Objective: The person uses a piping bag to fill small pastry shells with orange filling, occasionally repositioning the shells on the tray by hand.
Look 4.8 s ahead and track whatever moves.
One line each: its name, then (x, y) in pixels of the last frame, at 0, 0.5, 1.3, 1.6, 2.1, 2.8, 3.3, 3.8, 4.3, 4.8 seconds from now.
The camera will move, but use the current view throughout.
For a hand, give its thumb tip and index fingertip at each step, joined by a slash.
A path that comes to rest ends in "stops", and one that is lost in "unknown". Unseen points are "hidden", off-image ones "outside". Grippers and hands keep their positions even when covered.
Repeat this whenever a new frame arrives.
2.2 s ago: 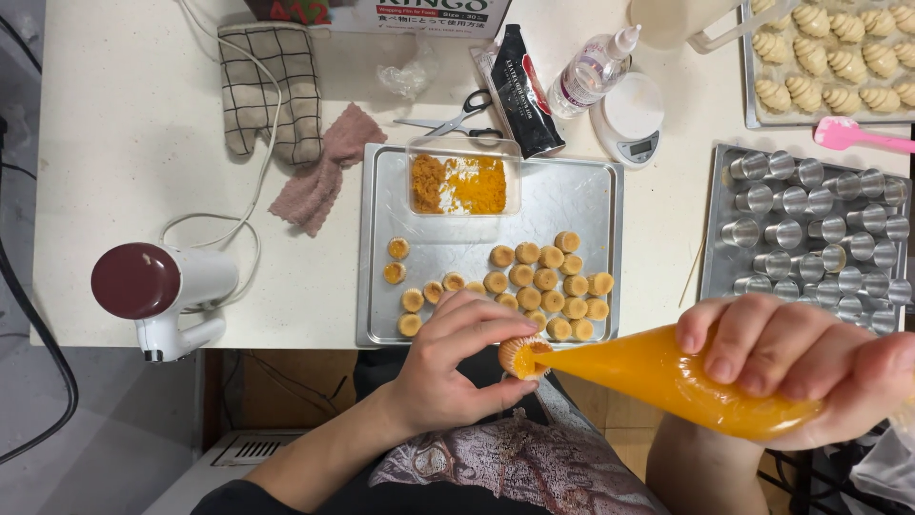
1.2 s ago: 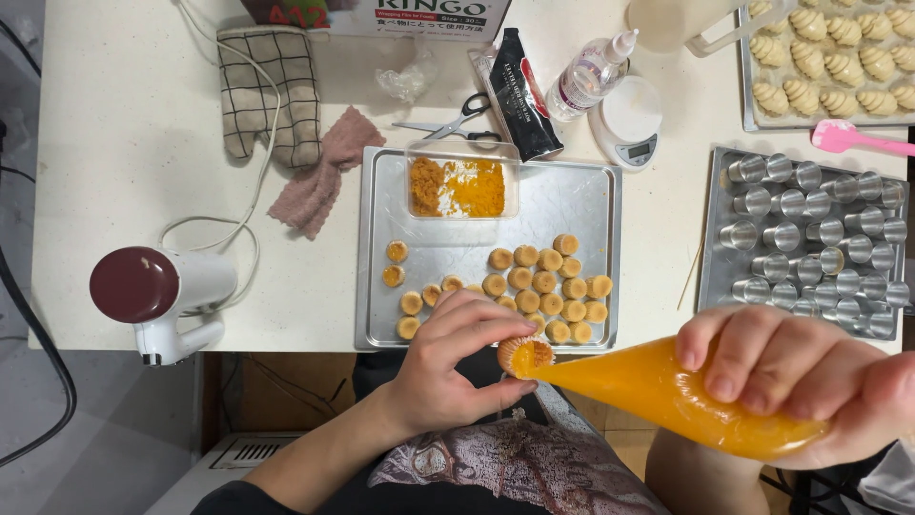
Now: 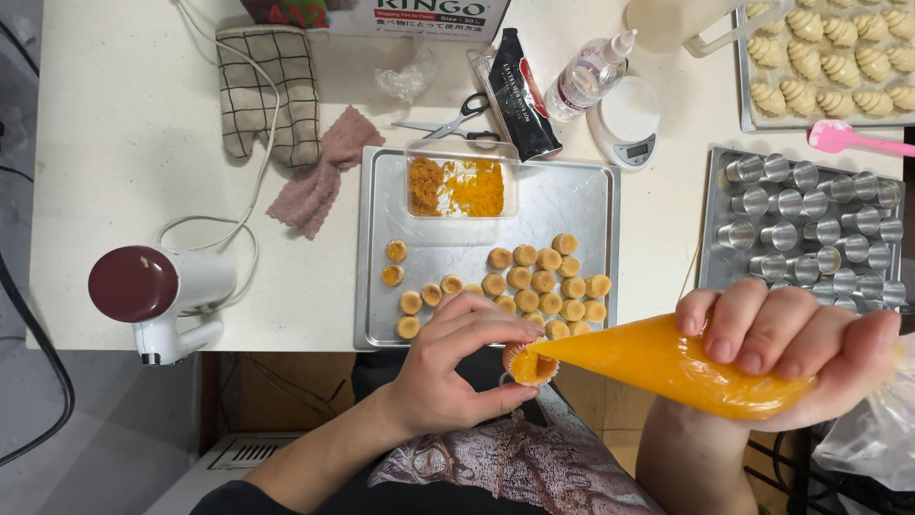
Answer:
piping bag of orange filling: (679, 363) (689, 374) (735, 386) (732, 382) (732, 400) (711, 392) (683, 393) (675, 386) (676, 395) (679, 382)
small pastry shell: (530, 362) (524, 356) (407, 292) (371, 299) (435, 263) (436, 246) stops
small pastry shell: (410, 302) (410, 302) (410, 302) (410, 302) (410, 302) (418, 304) (467, 326) (536, 382) (541, 379) (550, 382)
left hand: (528, 393)/(528, 336) (526, 383)/(526, 331) (416, 305)/(403, 276) (376, 309)/(366, 291) (436, 273)/(432, 251) (408, 321)/(408, 292) (465, 334)/(454, 295) (530, 405)/(531, 339) stops
right hand: (890, 320)/(779, 388) (912, 326)/(795, 398) (899, 417)/(837, 409) (854, 395)/(802, 408) (876, 420)/(807, 427) (849, 380)/(786, 411) (856, 356)/(774, 417) (878, 347)/(775, 412) (874, 357)/(774, 420) (883, 346)/(777, 409)

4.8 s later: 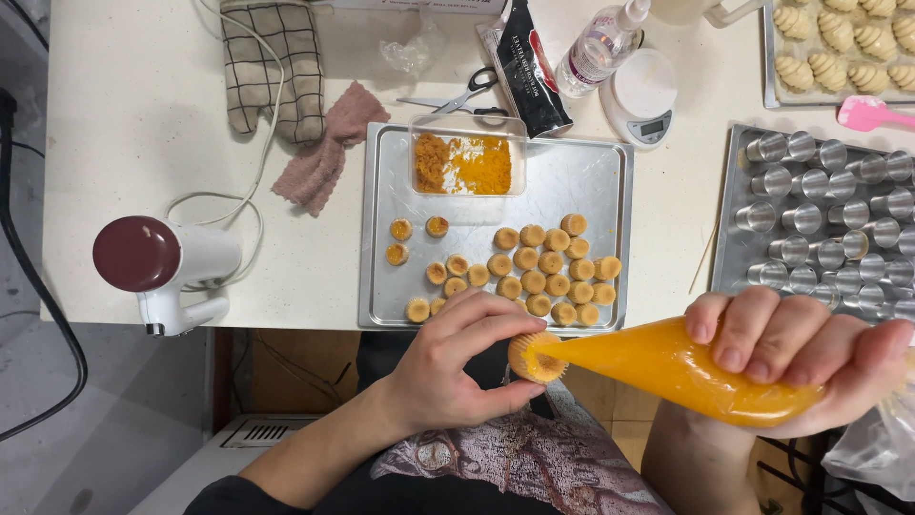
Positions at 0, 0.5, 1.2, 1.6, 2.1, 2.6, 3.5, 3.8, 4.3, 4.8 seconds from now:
piping bag of orange filling: (686, 368) (688, 376) (696, 386) (697, 385) (697, 397) (708, 370) (699, 369) (696, 377) (671, 373) (674, 380)
small pastry shell: (538, 356) (537, 356) (542, 360) (542, 361) (538, 352) (392, 295) hidden hidden (396, 289) (396, 289)
small pastry shell: (436, 273) (436, 273) (436, 273) (436, 273) (436, 273) (436, 273) (438, 279) (452, 280) (529, 352) (533, 357)
left hand: (533, 392)/(537, 323) (533, 393)/(536, 324) (538, 396)/(540, 329) (536, 399)/(542, 331) (534, 389)/(535, 325) (398, 313)/(384, 285) (441, 294)/(433, 267) (456, 298)/(449, 268) (515, 384)/(535, 325) (519, 392)/(536, 330)
right hand: (910, 331)/(789, 396) (902, 338)/(790, 404) outside/(803, 411) outside/(809, 417) outside/(810, 423) (857, 335)/(796, 386) (847, 345)/(776, 392) (846, 351)/(775, 399) (857, 327)/(763, 394) (866, 338)/(767, 401)

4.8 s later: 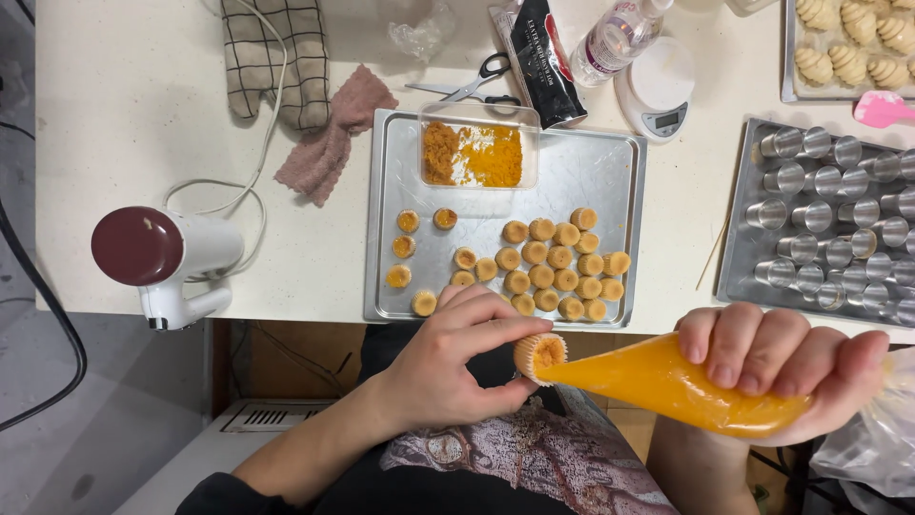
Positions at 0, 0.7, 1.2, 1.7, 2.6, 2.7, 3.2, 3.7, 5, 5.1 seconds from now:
piping bag of orange filling: (682, 382) (683, 381) (688, 372) (683, 360) (700, 392) (701, 387) (702, 367) (695, 363) (685, 372) (683, 372)
small pastry shell: (540, 358) (546, 361) (547, 363) (553, 370) (539, 346) (514, 325) (382, 219) (396, 205) stops
small pastry shell: (465, 257) (465, 257) (465, 257) (465, 257) (465, 257) (465, 257) (465, 257) (465, 257) (522, 336) (524, 337)
left hand: (524, 392)/(544, 329) (528, 396)/(549, 333) (524, 393)/(546, 332) (529, 387)/(549, 331) (523, 368)/(529, 309) (507, 346)/(509, 293) (396, 236)/(384, 206) (384, 225)/(381, 191) (531, 361)/(533, 307) (540, 368)/(531, 308)
right hand: (884, 345)/(779, 407) (889, 341)/(784, 402) (905, 330)/(796, 395) (896, 325)/(791, 387) outside/(812, 427) outside/(820, 416) (859, 338)/(788, 390) (856, 327)/(779, 383) (872, 323)/(785, 393) (874, 323)/(782, 391)

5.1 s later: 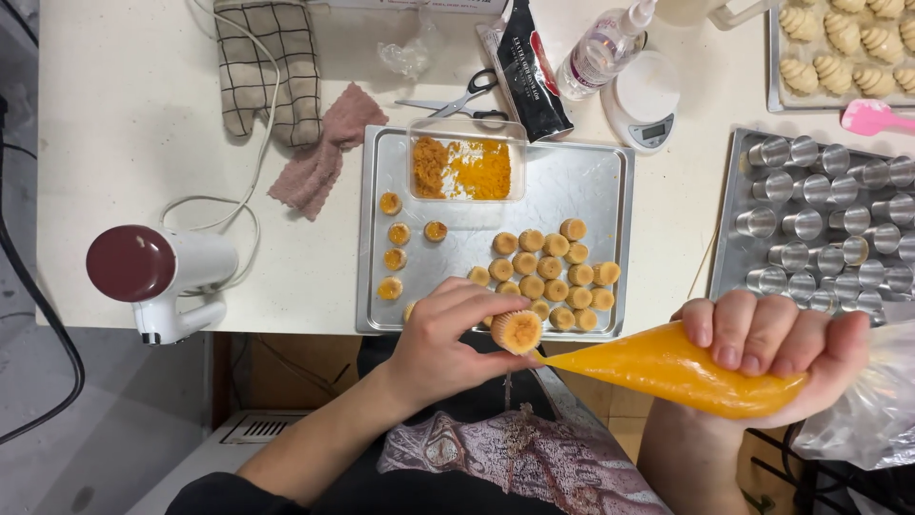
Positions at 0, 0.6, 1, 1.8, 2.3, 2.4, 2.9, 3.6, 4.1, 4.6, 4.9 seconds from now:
piping bag of orange filling: (678, 368) (665, 353) (669, 363) (679, 365) (662, 357) (657, 346) (647, 340) (656, 347) (655, 392) (677, 400) (679, 401)
small pastry shell: (516, 330) (531, 344) (532, 345) (535, 351) (531, 339) (529, 333) (523, 322) (520, 325) (520, 319) (527, 343) (526, 353)
left hand: (534, 363)/(524, 304) (562, 386)/(522, 325) (565, 382)/(522, 326) (565, 389)/(526, 337) (560, 369)/(521, 324) (556, 362)/(519, 319) (545, 343)/(515, 305) (550, 352)/(515, 310) (544, 348)/(508, 309) (551, 378)/(525, 318) (551, 390)/(527, 327)
right hand: (865, 317)/(775, 385) (858, 313)/(759, 372) (865, 319)/(764, 383) (881, 322)/(783, 385) (837, 308)/(749, 377) (831, 300)/(746, 365) (804, 286)/(729, 353) (830, 305)/(739, 366) (876, 440)/(745, 446) outside/(789, 460) outside/(804, 456)

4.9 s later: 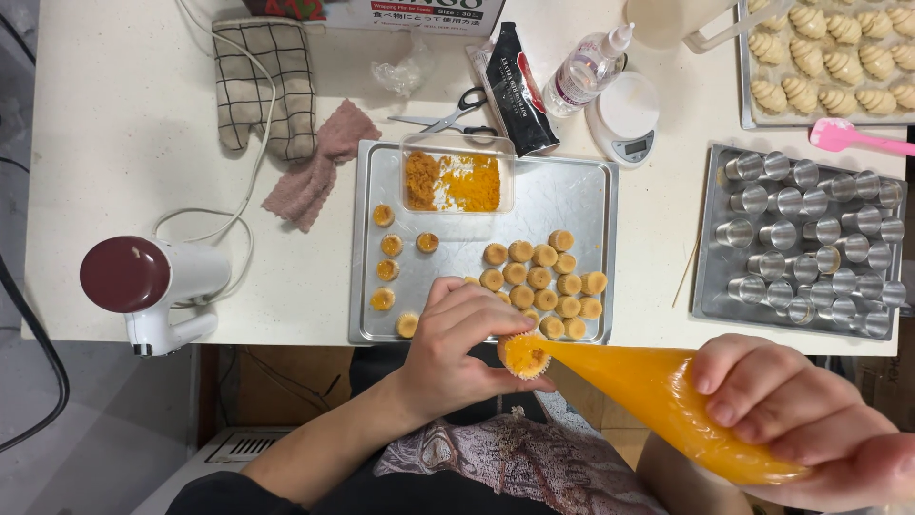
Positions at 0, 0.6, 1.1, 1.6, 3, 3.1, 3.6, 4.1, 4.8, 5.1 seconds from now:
piping bag of orange filling: (672, 401) (699, 393) (719, 371) (711, 387) (714, 379) (706, 369) (666, 337) (665, 321) (665, 313) (668, 324)
small pastry shell: (523, 353) (520, 335) (426, 280) (425, 267) hidden hidden (421, 257) stops
small pastry shell: (474, 283) (474, 283) (474, 283) (474, 283) (462, 254) (470, 274) (509, 326) (516, 312) (525, 312) (525, 308)
left hand: (548, 391)/(523, 329) (533, 381)/(531, 313) (430, 294)/(421, 267) (434, 287)/(422, 262) (469, 273)/(458, 239) (477, 290)/(461, 256) (531, 364)/(513, 295) (533, 356)/(524, 279) (542, 358)/(536, 281) (542, 355)/(534, 274)
right hand: outside/(793, 451) outside/(820, 437) (862, 408)/(810, 396) (861, 392)/(791, 417) (868, 371)/(792, 407) (859, 348)/(784, 395) (834, 270)/(758, 341) (865, 258)/(768, 329) (865, 259)/(768, 321) (867, 269)/(771, 332)

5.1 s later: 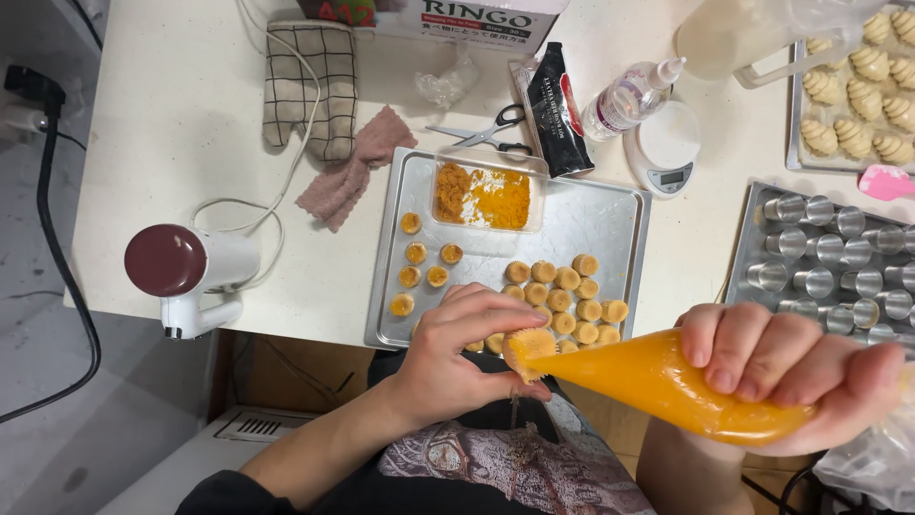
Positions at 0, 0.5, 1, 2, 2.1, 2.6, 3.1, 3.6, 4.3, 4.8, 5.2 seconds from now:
piping bag of orange filling: (676, 382) (678, 377) (682, 381) (692, 383) (693, 386) (691, 400) (700, 391) (697, 410) (713, 410) (706, 403) (714, 401)
small pastry shell: (529, 352) (536, 359) (540, 358) (543, 366) (542, 365) (542, 356) (547, 375) (541, 362) (545, 371) (546, 377) (542, 370)
left hand: (542, 401)/(542, 320) (549, 405)/(548, 327) (555, 403)/(552, 327) (561, 413)/(560, 335) (560, 413)/(558, 333) (559, 404)/(558, 325) (562, 422)/(564, 344) (558, 410)/(557, 330) (561, 417)/(565, 335) (559, 418)/(570, 346) (560, 416)/(560, 336)
right hand: (895, 354)/(784, 408) (897, 350)/(789, 404) (896, 356)/(792, 411) (903, 359)/(798, 413) (904, 363)/(805, 411) (904, 379)/(805, 424) outside/(819, 418) outside/(818, 437) outside/(840, 448) outside/(825, 436) outside/(844, 430)

